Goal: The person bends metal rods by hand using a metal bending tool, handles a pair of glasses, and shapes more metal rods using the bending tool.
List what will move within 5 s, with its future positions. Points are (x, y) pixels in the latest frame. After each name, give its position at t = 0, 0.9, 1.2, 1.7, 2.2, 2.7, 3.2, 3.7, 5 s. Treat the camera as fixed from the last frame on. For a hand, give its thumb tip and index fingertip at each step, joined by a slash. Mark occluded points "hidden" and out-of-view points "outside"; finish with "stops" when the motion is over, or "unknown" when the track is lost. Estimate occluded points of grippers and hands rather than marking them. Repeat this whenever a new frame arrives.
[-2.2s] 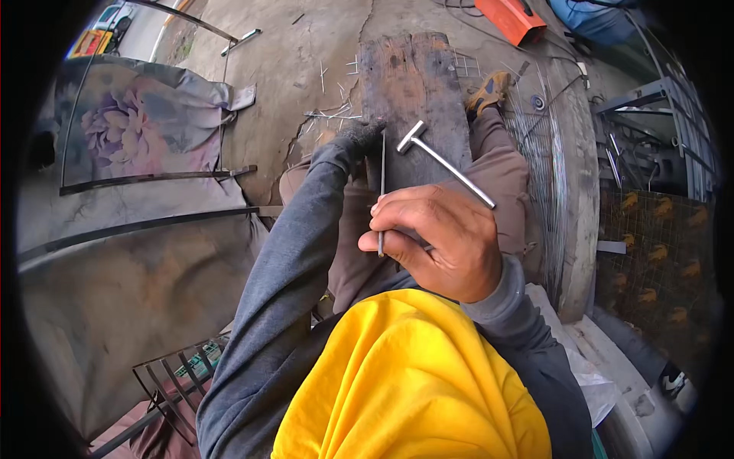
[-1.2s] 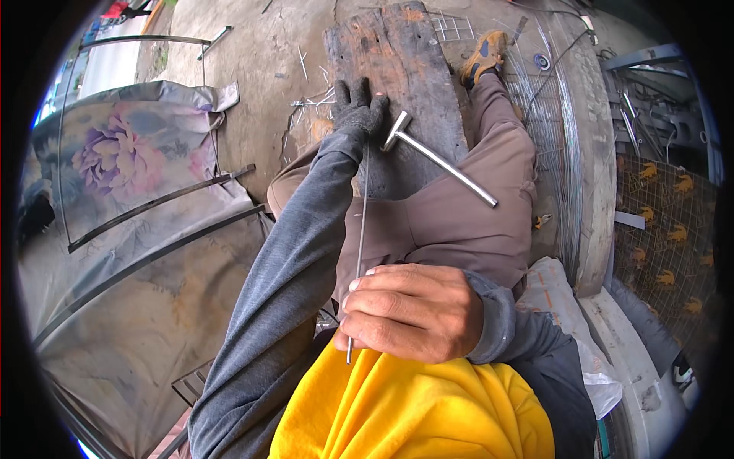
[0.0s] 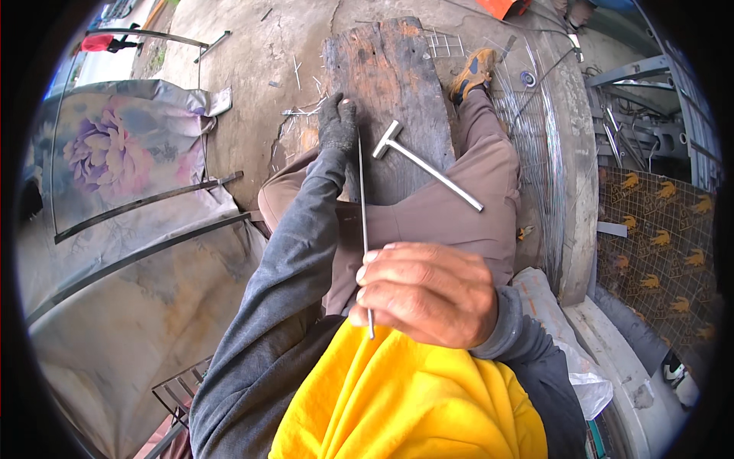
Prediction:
thin metal rod: (364, 207) (318, 243) (315, 241) (329, 231) (317, 230) (321, 231) (318, 227) (319, 222) (350, 227)
left hand: (350, 106)/(341, 99) (365, 150)/(345, 139) (365, 144)/(342, 133) (368, 149)/(365, 133) (368, 150)/(367, 135) (377, 158)/(372, 139) (386, 172)/(349, 138) (385, 166)/(349, 136) (398, 129)/(384, 119)
right hand: (365, 313)/(373, 295) (329, 280)/(332, 274) (329, 279)/(328, 274) (343, 272)/(345, 260) (326, 287)/(332, 265) (322, 287)/(339, 262) (328, 267)/(337, 254) (329, 257)/(339, 245) (355, 261)/(373, 254)

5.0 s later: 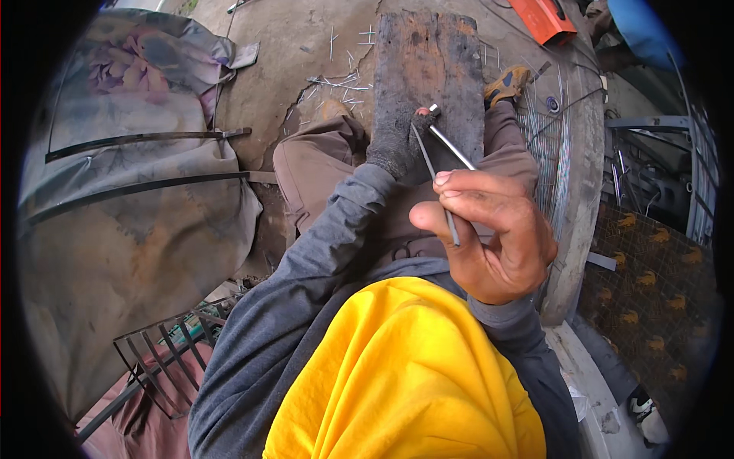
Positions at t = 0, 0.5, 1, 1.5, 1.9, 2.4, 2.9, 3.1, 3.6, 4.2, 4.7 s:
thin metal rod: (431, 170) (417, 176) (418, 178) (408, 185) (408, 186) (406, 187) (433, 159) (426, 159) (413, 178) (416, 173) (422, 177)
left hand: (438, 113)/(424, 101) (422, 119)/(414, 119) (425, 122)/(417, 130) (422, 131)/(416, 127) (423, 134)/(413, 124) (422, 130)/(409, 115) (399, 148)/(383, 125) (398, 146)/(382, 126) (427, 182)/(418, 145) (419, 179)/(413, 160) (403, 156)/(387, 138)
right hand: (421, 209)/(456, 200) (396, 234)/(436, 215) (400, 232)/(435, 218) (387, 251)/(421, 230) (390, 252)/(418, 231) (390, 251)/(421, 230) (424, 200)/(459, 178) (419, 198)/(454, 176) (400, 222)/(429, 199) (404, 232)/(433, 209) (415, 222)/(447, 208)

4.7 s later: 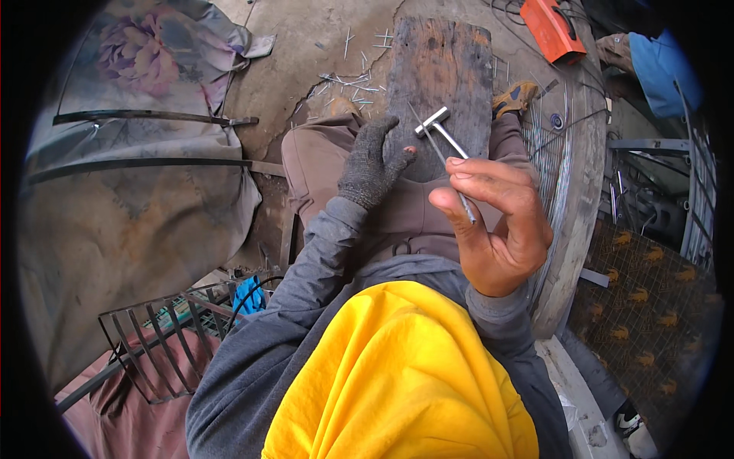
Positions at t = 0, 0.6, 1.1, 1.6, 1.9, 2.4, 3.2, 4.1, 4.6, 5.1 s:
thin metal rod: (439, 154) (431, 153) (459, 135) (444, 137) (423, 147) (377, 150) (416, 162) (374, 147) (373, 139) (375, 133)
left hand: (410, 151)/(396, 132) (406, 171)/(398, 168) (410, 168)/(404, 165) (364, 106)/(362, 79) (337, 136)/(355, 109) (362, 140)/(370, 138) (409, 159)/(410, 156) (357, 135)/(369, 141) (332, 131)/(343, 135) (326, 131)/(336, 134)
right hand: (428, 198)/(461, 183) (419, 185)/(454, 169) (525, 167)/(542, 161) (601, 199)/(591, 189) (600, 194)/(591, 186) (496, 176)/(510, 163) (461, 175)/(459, 176) (432, 169)/(435, 168) unknown

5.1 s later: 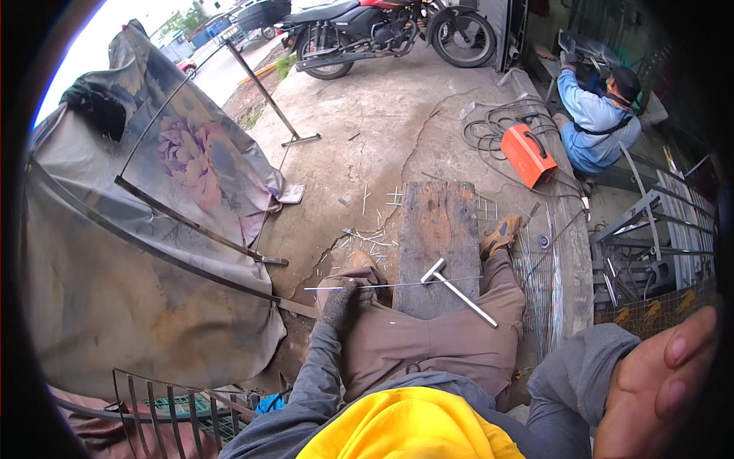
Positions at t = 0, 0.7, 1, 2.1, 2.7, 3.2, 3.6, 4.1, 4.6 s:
thin metal rod: (392, 285) (369, 285) (381, 273) (428, 292) (441, 286) (477, 285) (488, 301) (442, 274) (474, 250)
black sunglasses: hidden (441, 286) (421, 316) (410, 315) (420, 300) (440, 296) (466, 307) (473, 345) (458, 355)
left hand: (356, 282)/(363, 284) (353, 278)/(360, 280) (359, 277)/(367, 275) (396, 287)/(402, 288) (407, 300)/(413, 294) (452, 298)/(457, 291) (451, 298)/(458, 292) (430, 270)/(439, 272) (442, 239)/(448, 242)

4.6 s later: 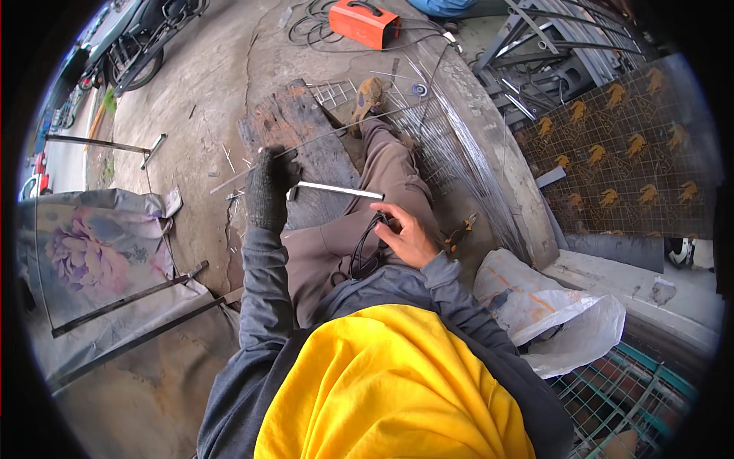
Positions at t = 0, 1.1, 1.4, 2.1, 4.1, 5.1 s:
T-shaped steel hammer tool: (330, 188) (330, 188) (330, 188) (330, 188) (330, 188) (336, 167)
black sunglasses: (369, 250) (306, 216) (197, 242) outside hidden hidden
left hand: (273, 152)/(285, 149) (267, 223)/(268, 219) (167, 311)/(145, 278) (158, 348)/(129, 312) (126, 321)/(109, 275) (334, 289)/(341, 292)
right hand: (378, 228)/(377, 209) (329, 178)/(330, 172) (259, 168)/(262, 126) unknown

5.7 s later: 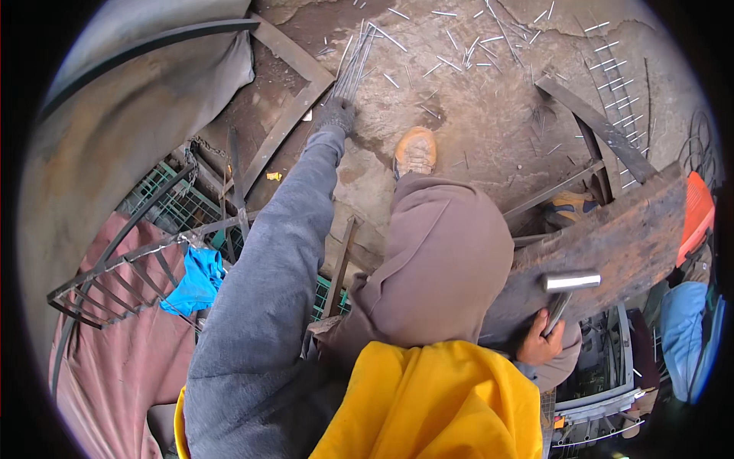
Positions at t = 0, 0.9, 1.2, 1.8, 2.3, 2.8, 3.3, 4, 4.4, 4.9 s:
T-shaped steel hammer tool: (560, 305) (552, 320) (553, 319) (565, 289) (566, 357) (577, 357) (578, 339) (578, 330) (573, 309) (571, 313)
thin metal rod: hidden hidden hidden (595, 132) (525, 201) (519, 178) (521, 166) (525, 168) (522, 171) (518, 168)
left hand: (352, 111)/(347, 110) (347, 101)/(336, 98) (346, 98)/(335, 96) (541, 126)/(545, 110) (520, 211)/(525, 187) (521, 192)/(516, 163) (524, 182)/(523, 153) stops
right hand: (543, 308)/(544, 324) (535, 322)/(539, 332) (534, 320)/(539, 331) (550, 306)/(555, 311) (542, 363)/(532, 344) (550, 366)/(546, 340) (549, 349)/(548, 324) (555, 341)/(549, 319) (550, 320)/(543, 303) (547, 326)/(540, 308)

